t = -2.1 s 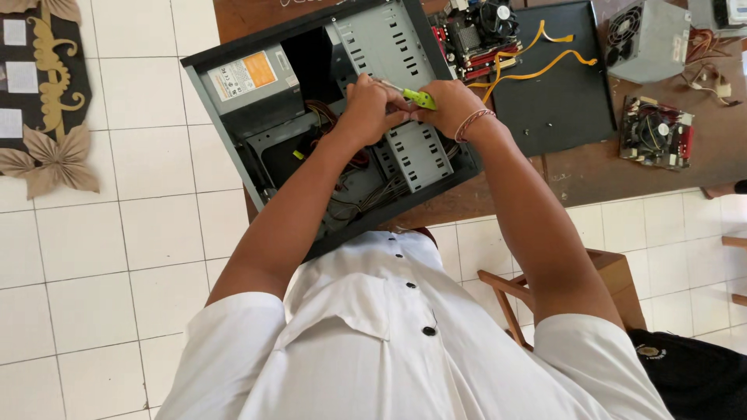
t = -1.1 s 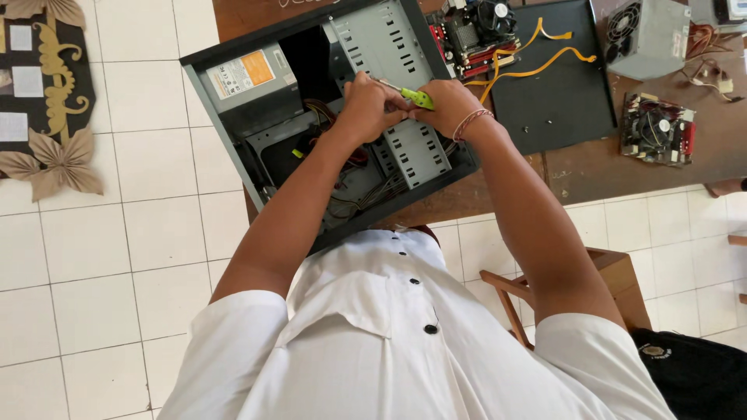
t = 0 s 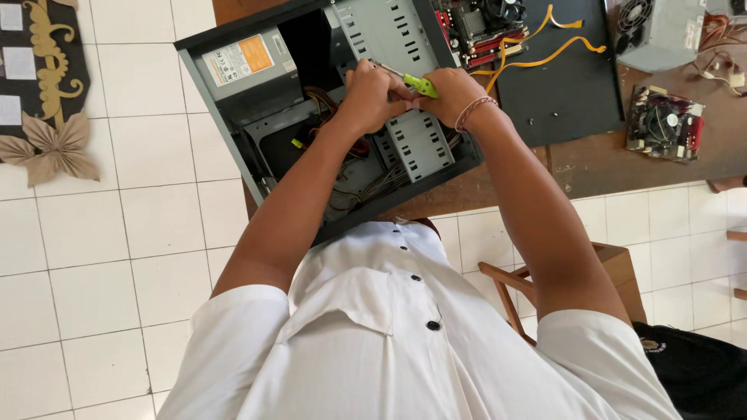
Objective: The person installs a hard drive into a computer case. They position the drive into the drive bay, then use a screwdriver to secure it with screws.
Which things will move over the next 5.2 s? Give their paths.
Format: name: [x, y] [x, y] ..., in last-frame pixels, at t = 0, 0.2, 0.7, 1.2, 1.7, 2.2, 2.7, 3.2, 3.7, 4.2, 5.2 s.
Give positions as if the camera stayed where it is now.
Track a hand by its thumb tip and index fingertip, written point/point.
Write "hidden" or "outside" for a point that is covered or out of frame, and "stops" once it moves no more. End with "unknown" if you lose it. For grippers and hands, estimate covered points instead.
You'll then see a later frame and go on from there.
green-handled screwdriver: [413, 82] [414, 79] [418, 82] [477, 116] [466, 127] [464, 126] [462, 128] [455, 115] [456, 110] [455, 110] [452, 103]
right hand: [412, 101]/[431, 103] [417, 98]/[427, 100] [417, 102]/[432, 101] [492, 131]/[485, 115] [476, 140]/[473, 124] [474, 142]/[471, 125] [471, 143]/[468, 125] [475, 127]/[477, 114] [474, 120]/[477, 110] [476, 121]/[472, 109] [477, 108]/[473, 99]

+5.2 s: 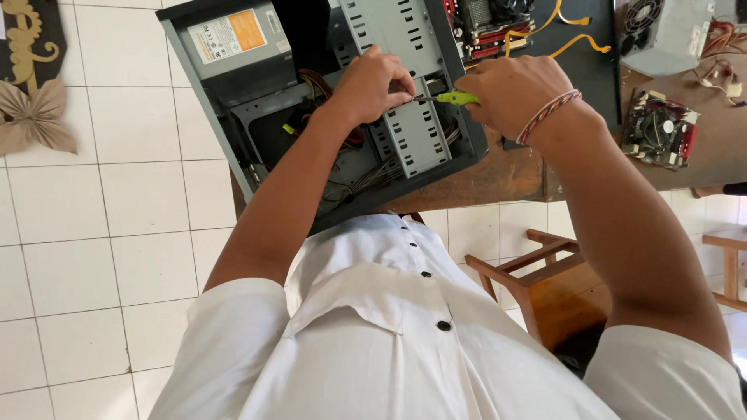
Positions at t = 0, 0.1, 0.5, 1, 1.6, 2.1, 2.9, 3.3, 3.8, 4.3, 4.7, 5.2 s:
green-handled screwdriver: [451, 98] [451, 98] [451, 94] [438, 87] [440, 87] [433, 85] [441, 89] [442, 80] [450, 75] [447, 77] [447, 81] [438, 93]
left hand: [411, 98]/[410, 98] [410, 98]/[409, 98] [404, 87]/[402, 81] [390, 108]/[359, 101] [391, 116]/[363, 111] [435, 103]/[435, 94] [440, 115]/[447, 100] [440, 100]/[454, 67] [449, 104]/[450, 87] [447, 102]/[445, 82] [446, 105]/[453, 85] [395, 104]/[363, 99]
right hand: [476, 105]/[472, 95] [474, 106]/[469, 92] [472, 102]/[465, 80] [448, 86]/[467, 81] [453, 107]/[454, 60] [438, 83]/[454, 65] [442, 90]/[465, 87] [446, 94]/[463, 66] [434, 88]/[477, 71] [434, 102]/[458, 65] [436, 104]/[461, 59] [447, 98]/[462, 85]

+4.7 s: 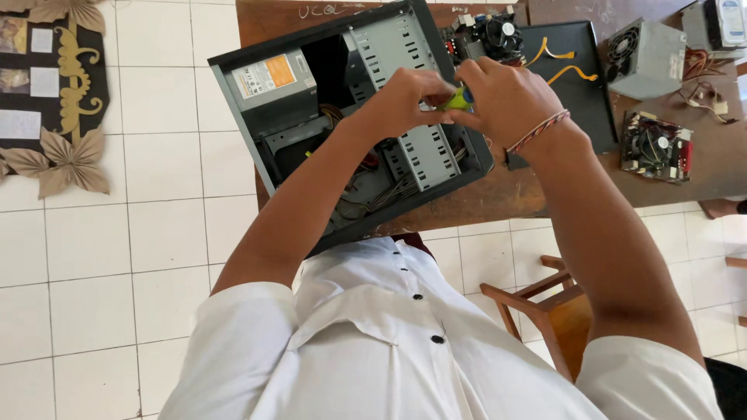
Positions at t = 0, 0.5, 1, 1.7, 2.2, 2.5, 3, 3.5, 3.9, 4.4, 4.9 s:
green-handled screwdriver: [455, 102] [447, 114] [443, 111] [443, 115] [443, 115] [447, 115] [440, 110] [443, 111] [438, 103] stops
left hand: [456, 121]/[460, 104] [409, 127]/[380, 125] [407, 129]/[381, 130] [405, 127]/[377, 133] [404, 128]/[381, 134] [403, 131]/[382, 132] stops
right hand: [447, 121]/[466, 82] [456, 117]/[468, 106] [446, 109]/[459, 103] [461, 118]/[447, 98] [452, 123]/[451, 105] [446, 122]/[456, 109] [455, 105]/[461, 113] [443, 126]/[459, 95] [439, 98]/[462, 115] [441, 96]/[470, 119] [438, 95]/[464, 118]

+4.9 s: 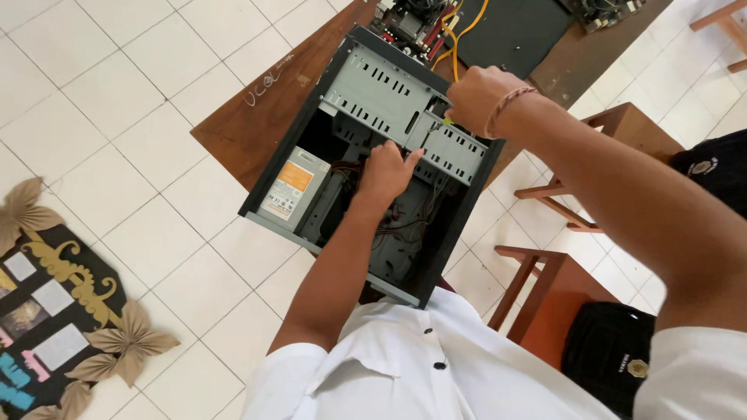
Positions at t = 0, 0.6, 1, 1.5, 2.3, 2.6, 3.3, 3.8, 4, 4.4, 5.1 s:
green-handled screwdriver: [448, 119] [448, 121] [457, 118] [449, 123] [457, 114] [456, 114] [459, 109] [460, 110] [460, 112] [458, 118] [456, 110]
left hand: [419, 155]/[400, 163] [442, 128]/[441, 125] [444, 130]/[450, 120] [439, 132]/[447, 125] [438, 128]/[449, 119] [442, 128]/[449, 119] [441, 127]/[448, 121] [437, 128]/[446, 124] stops
right hand: [445, 112]/[475, 114] [469, 128]/[444, 116] [461, 118]/[461, 111] [476, 117]/[446, 117] [468, 117]/[463, 101] [455, 113]/[467, 99] [452, 109]/[470, 92] [460, 119]/[466, 103] [457, 116]/[469, 99] [472, 123]/[464, 108] [457, 117]/[466, 101]

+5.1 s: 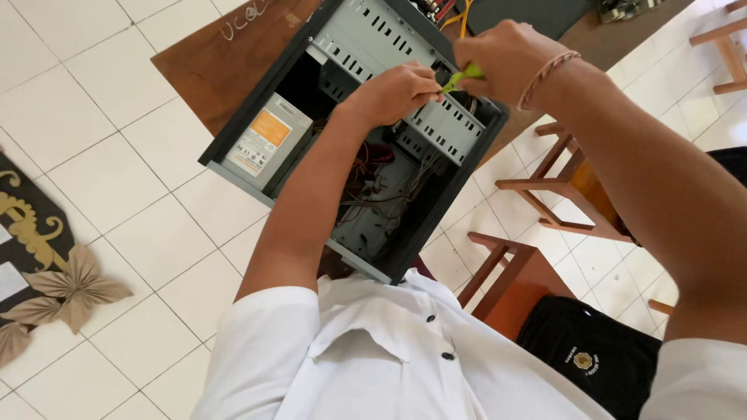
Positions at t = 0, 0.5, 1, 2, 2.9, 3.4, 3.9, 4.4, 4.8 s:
right hand: [459, 85]/[472, 69] [471, 93]/[476, 75] [457, 88]/[469, 55] [459, 86]/[467, 63] [475, 99]/[460, 72] [462, 84]/[475, 63] [453, 87]/[472, 70] [455, 84]/[469, 64] [466, 90]/[464, 68]

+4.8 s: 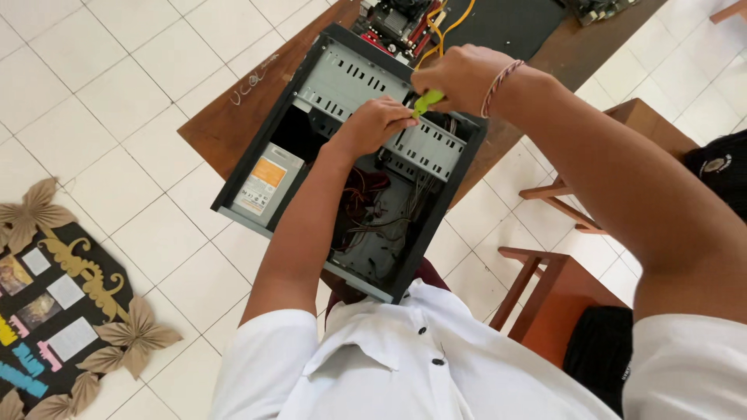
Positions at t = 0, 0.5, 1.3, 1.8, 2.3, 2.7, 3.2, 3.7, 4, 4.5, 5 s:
green-handled screwdriver: [425, 103] [421, 104] [429, 97] [426, 95] [434, 95] [440, 103] [450, 100] [467, 94] [511, 137] [496, 140] [478, 136]
left hand: [410, 125]/[417, 116] [409, 124]/[417, 121] [409, 126]/[415, 108] [376, 169]/[364, 164] [389, 168]/[373, 163] [383, 162]/[368, 155] [375, 161]/[367, 149] [399, 172]/[367, 174] [379, 162]/[373, 166] [398, 165]/[381, 158] [392, 159]/[381, 157]
right hand: [434, 110]/[429, 91] [431, 110]/[427, 92] [434, 105]/[433, 83] [424, 95]/[432, 74] [434, 98]/[442, 77] [446, 110]/[452, 105] [453, 108]/[460, 101] [472, 104]/[473, 102] [524, 151]/[496, 141] [473, 160]/[479, 154] [466, 157]/[473, 152]

